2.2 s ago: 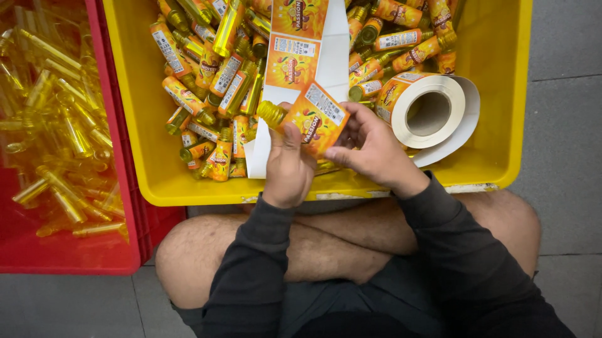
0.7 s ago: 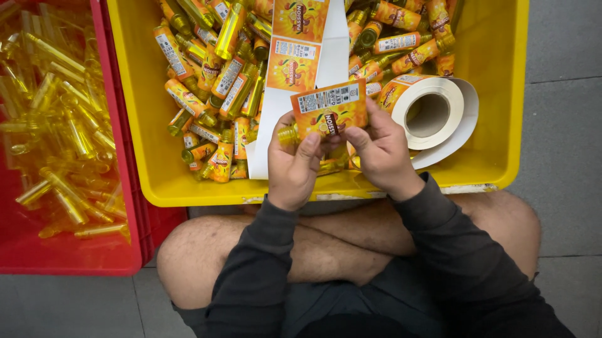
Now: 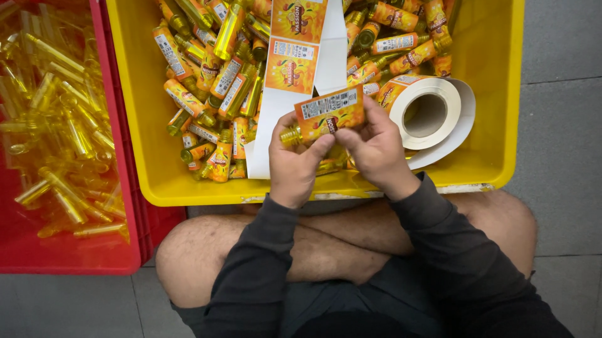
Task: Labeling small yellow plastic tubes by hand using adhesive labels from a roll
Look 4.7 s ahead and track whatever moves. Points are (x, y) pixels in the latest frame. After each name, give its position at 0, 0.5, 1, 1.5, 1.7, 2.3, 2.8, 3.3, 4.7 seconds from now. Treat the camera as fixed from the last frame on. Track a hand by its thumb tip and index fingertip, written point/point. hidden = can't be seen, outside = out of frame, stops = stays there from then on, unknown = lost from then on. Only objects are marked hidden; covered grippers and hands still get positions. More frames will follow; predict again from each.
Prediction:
left hand: (330, 141)/(308, 115) (328, 137)/(302, 112) (320, 135)/(303, 114) (322, 138)/(304, 117) (330, 138)/(306, 114) (323, 136)/(303, 117) (324, 133)/(299, 116) (322, 137)/(299, 126) (318, 139)/(292, 125)
right hand: (343, 129)/(341, 95) (337, 132)/(346, 97) (342, 130)/(346, 97) (348, 126)/(349, 95) (352, 123)/(352, 90) (338, 130)/(345, 98) (338, 130)/(348, 98) (345, 134)/(348, 101) (349, 129)/(353, 114)

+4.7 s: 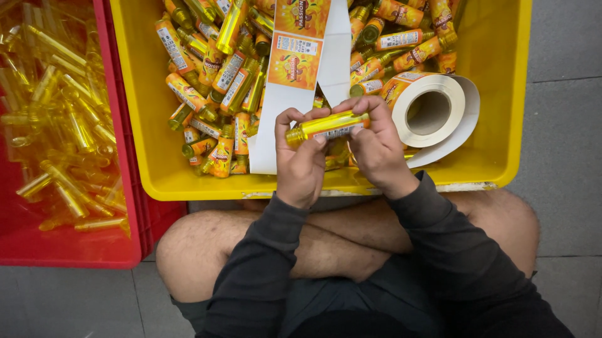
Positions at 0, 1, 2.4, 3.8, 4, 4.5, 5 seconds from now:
label roll's white backing strip with orange labels: (292, 80) (292, 80) (348, 110) (323, 79) (319, 70) (302, 67) (302, 67)
orange adhesive label: (294, 60) (294, 60) (354, 84) (437, 70) (412, 93) (223, 184) (63, 204)
left hand: (324, 137)/(298, 122) (317, 139)/(299, 126) (330, 147)/(317, 104) (283, 140)/(259, 86) (336, 142)/(325, 114) (206, 199)/(196, 175) (76, 231)/(62, 219)
right hand: (355, 127)/(359, 112) (353, 125)/(358, 98) (362, 115)/(415, 65) (470, 67)/(453, 70) (419, 105)/(410, 104) (246, 179)/(244, 175) (58, 204)/(62, 205)

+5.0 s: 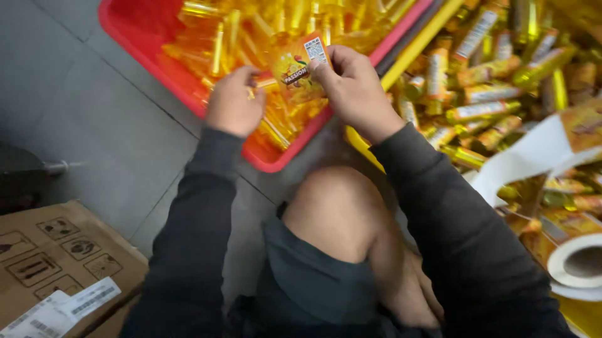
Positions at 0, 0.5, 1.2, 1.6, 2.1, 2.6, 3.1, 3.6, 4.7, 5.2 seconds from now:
orange adhesive label: (301, 68) (349, 81) outside outside outside (595, 224) (584, 220) (585, 216) (566, 213) (575, 216)
yellow plastic tube: hidden hidden (539, 138) (567, 192) (545, 176) (550, 176) (561, 183) (561, 185) (561, 190) (563, 193)
left hand: (256, 92)/(255, 74) (281, 91)/(283, 72) (523, 139)/(541, 97) (586, 193)/(592, 171) (555, 177)/(556, 149) (554, 172)/(561, 146) (563, 179)/(569, 148) (565, 176)/(574, 153) (557, 177)/(573, 157) (559, 180)/(575, 160)
right hand: (316, 66)/(310, 69) (360, 85)/(358, 83) outside outside outside (601, 228)/outside (599, 222)/outside (595, 219)/(595, 208) (575, 213)/(578, 206) (580, 214)/(581, 206)

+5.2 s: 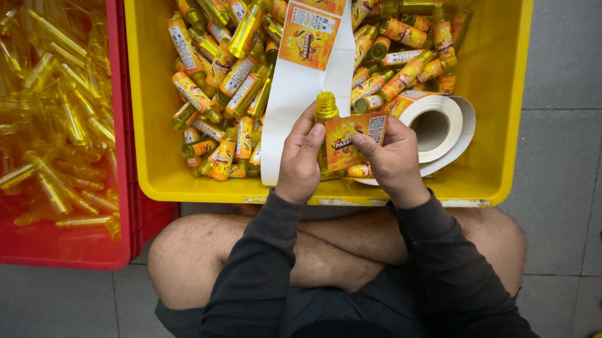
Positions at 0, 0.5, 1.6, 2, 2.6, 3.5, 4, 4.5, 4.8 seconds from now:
orange adhesive label: (356, 140) (354, 140) (352, 131) (351, 124) (334, 120) (327, 123) (317, 110) (332, 126) (330, 130)
yellow plastic tube: (327, 132) (328, 134) (334, 123) (330, 117) (314, 120) (307, 124) (297, 114) (315, 126) (316, 129)
left hand: (311, 128)/(319, 99) (313, 130)/(321, 100) (334, 134)/(335, 94) (345, 139)/(328, 90) (323, 128)/(313, 96) (303, 119)/(306, 95) (317, 122)/(298, 88) (310, 122)/(313, 100) (317, 129)/(318, 107)

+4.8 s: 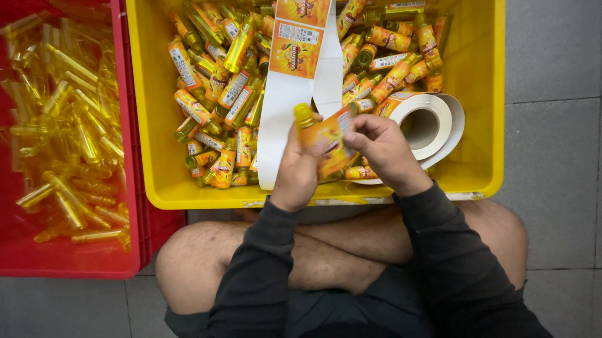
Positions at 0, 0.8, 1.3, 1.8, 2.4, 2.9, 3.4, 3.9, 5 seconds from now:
orange adhesive label: (327, 141) (322, 133) (310, 127) (326, 124) (333, 119) (340, 117) (334, 122) stops
yellow plastic tube: (313, 141) (307, 137) (296, 136) (313, 138) (323, 133) stops
left hand: (314, 141)/(315, 120) (322, 149)/(311, 119) (317, 143)/(298, 114) (328, 142)/(319, 121) (318, 141)/(309, 119) (326, 140)/(315, 118) (321, 142)/(302, 117) (327, 142)/(297, 122) (324, 139)/(304, 128)
right hand: (345, 135)/(343, 133) (340, 144)/(340, 139) (328, 167)/(327, 134) (335, 149)/(342, 126) (342, 142)/(343, 113) (342, 132)/(344, 106) (349, 131)/(353, 97) (345, 136)/(346, 108) (338, 137)/(346, 104)

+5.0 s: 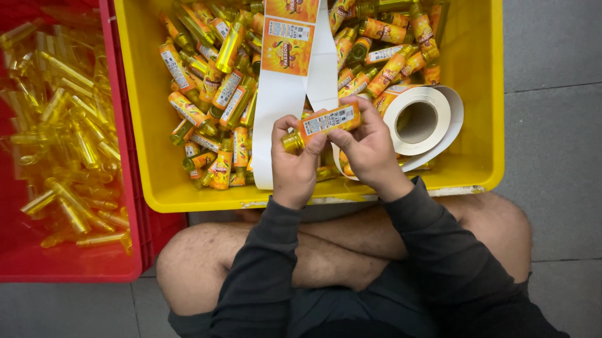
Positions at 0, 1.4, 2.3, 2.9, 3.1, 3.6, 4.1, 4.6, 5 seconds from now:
label roll's white backing strip with orange labels: (285, 70) (285, 70) (285, 70) (285, 70) (285, 70) (285, 70) (292, 88) (331, 123) (324, 114)
orange adhesive label: (329, 123) (334, 127) (336, 131) (335, 138) (334, 136) (341, 125) (423, 41) stops
yellow plastic tube: (322, 128) (326, 128) (327, 130) (327, 136) (326, 134) (333, 125) (429, 39) stops
left hand: (319, 138)/(298, 127) (307, 130)/(303, 119) (318, 136)/(303, 134) (313, 138)/(303, 140) (324, 138)/(303, 132) (285, 125)/(280, 114) (285, 145)/(259, 113) (309, 181)/(294, 131) (313, 162)/(316, 151)
right hand: (333, 135)/(340, 100) (364, 123)/(356, 93) (351, 127)/(350, 106) (361, 123)/(351, 114) (337, 135)/(348, 117) (372, 115)/(362, 105) (365, 109)/(379, 87) (343, 146)/(363, 119) (314, 156)/(317, 139)

